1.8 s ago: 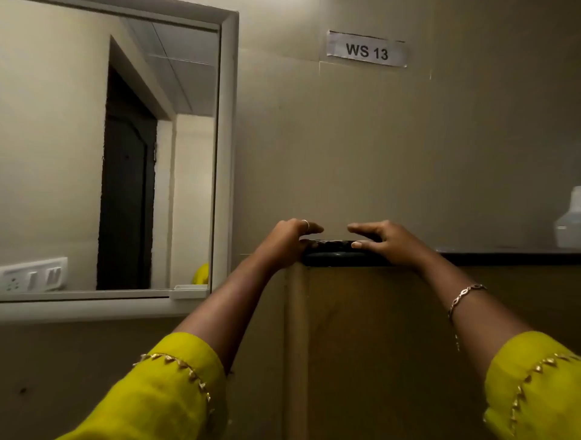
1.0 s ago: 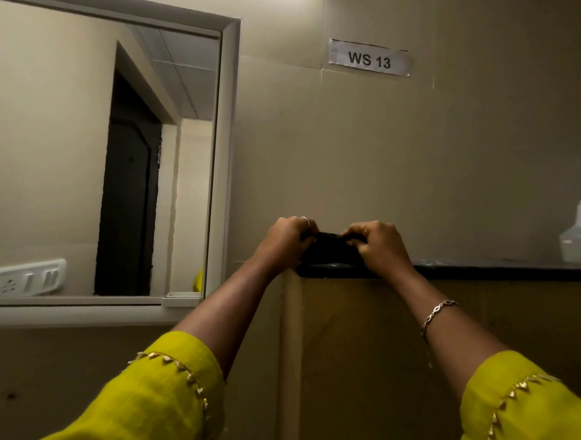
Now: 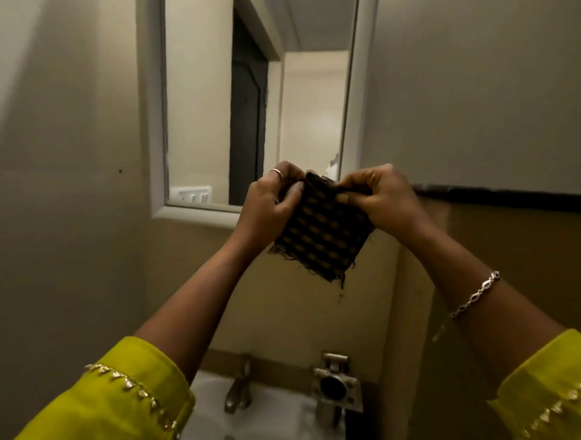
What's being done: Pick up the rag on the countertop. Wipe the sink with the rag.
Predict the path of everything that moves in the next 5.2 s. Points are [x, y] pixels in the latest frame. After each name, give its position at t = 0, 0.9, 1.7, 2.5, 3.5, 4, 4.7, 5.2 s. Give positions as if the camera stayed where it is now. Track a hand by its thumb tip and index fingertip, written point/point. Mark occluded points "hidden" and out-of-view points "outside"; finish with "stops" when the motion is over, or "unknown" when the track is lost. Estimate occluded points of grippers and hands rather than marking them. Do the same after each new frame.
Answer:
dark checkered rag: [322, 229] [215, 408] [196, 421] [212, 393] [213, 402] [187, 384] [175, 392] [218, 406]
left hand: [302, 181]/[306, 183] [213, 356]/[219, 355] outside outside outside outside outside outside
right hand: [335, 193]/[326, 189] [213, 385]/[208, 387] [189, 405]/[193, 397] [193, 415]/[203, 385] [198, 420]/[207, 388] [167, 395]/[178, 371] [147, 409]/[157, 381] [195, 417]/[211, 386]

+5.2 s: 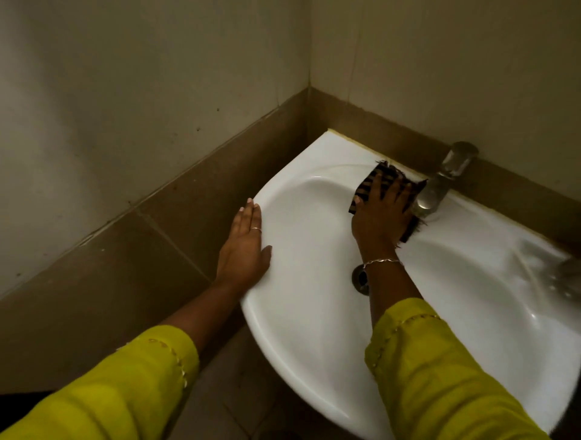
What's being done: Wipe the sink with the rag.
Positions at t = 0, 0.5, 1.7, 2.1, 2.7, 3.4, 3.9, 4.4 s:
dark checkered rag: [388, 198] [339, 158] [278, 198] [265, 221] [268, 296] [310, 365] [377, 411] [489, 430]
left hand: [269, 242]/[254, 200] [267, 241]/[253, 198] [236, 221]/[226, 209] [211, 215]/[235, 224] [265, 250]/[255, 247] [303, 295]/[286, 265] [303, 295]/[285, 279] [302, 297]/[288, 285]
right hand: [359, 199]/[383, 173] [309, 160]/[325, 138] [251, 193]/[283, 167] [228, 216]/[261, 185] [244, 289]/[254, 252] [290, 412]/[286, 343] [359, 430]/[357, 385] [475, 434]/[447, 403]

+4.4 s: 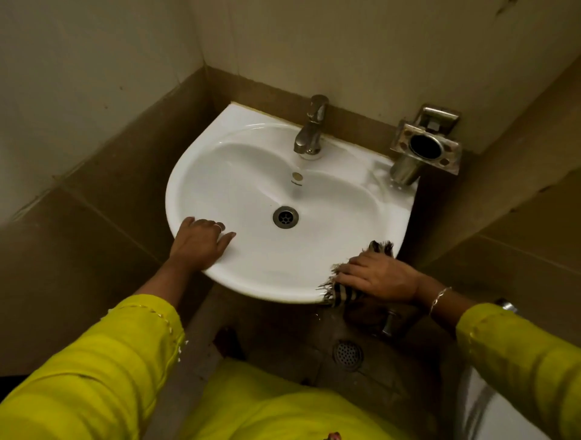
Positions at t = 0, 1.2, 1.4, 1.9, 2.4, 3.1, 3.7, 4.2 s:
dark checkered rag: [359, 275] [387, 232] [385, 230] [388, 191] [369, 165] [301, 165] [257, 138] [197, 165]
left hand: [230, 233]/[220, 229] [238, 236]/[224, 230] [234, 224]/[220, 220] [235, 221]/[221, 219] [235, 220]/[222, 220] [229, 213]/[216, 203] [222, 203]/[206, 186] [207, 189]/[187, 176]
right hand: [352, 281]/[335, 269] [374, 229]/[409, 202] [375, 236]/[405, 211] [365, 198]/[393, 189] [346, 162]/[379, 155] [288, 192]/[291, 161] [236, 149]/[243, 123] [185, 164]/[189, 144]

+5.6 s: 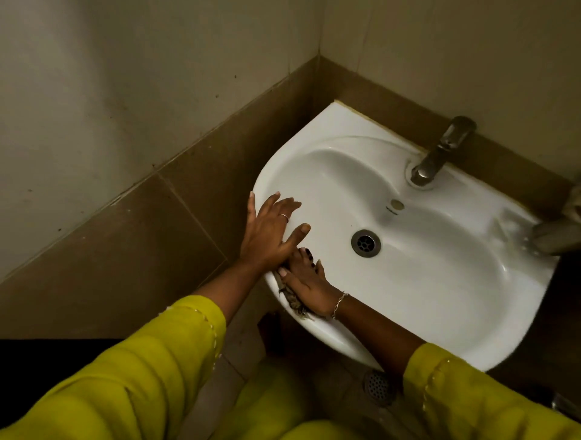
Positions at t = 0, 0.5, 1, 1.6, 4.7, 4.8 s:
dark checkered rag: [297, 283] [319, 315] [404, 350] [470, 269] [455, 291] [456, 272]
left hand: [309, 221]/[300, 199] [317, 237]/[296, 205] [315, 239]/[290, 209] [312, 234]/[288, 213] [305, 227]/[285, 197] [306, 227]/[286, 197]
right hand: [279, 268]/[279, 244] [313, 308]/[311, 286] [406, 365]/[369, 317] [457, 279]/[461, 280] [432, 326]/[410, 306] [434, 289]/[418, 275]

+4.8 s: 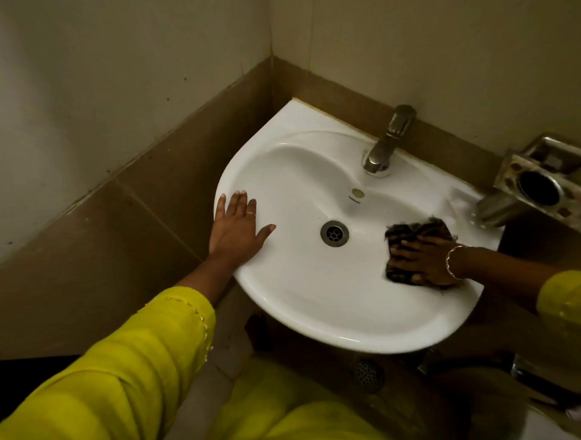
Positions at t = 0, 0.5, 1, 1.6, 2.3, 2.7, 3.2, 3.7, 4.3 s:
dark checkered rag: [418, 252] [353, 201] [387, 251] [274, 226] [318, 214] [290, 234] [352, 277] [382, 254] [319, 186]
right hand: [399, 270]/[385, 259] [367, 228]/[348, 217] [361, 273]/[362, 251] [259, 253]/[248, 238] [301, 227]/[305, 203] [274, 256]/[274, 226] [357, 292]/[330, 284] [404, 249]/[384, 238] [320, 206]/[302, 191]

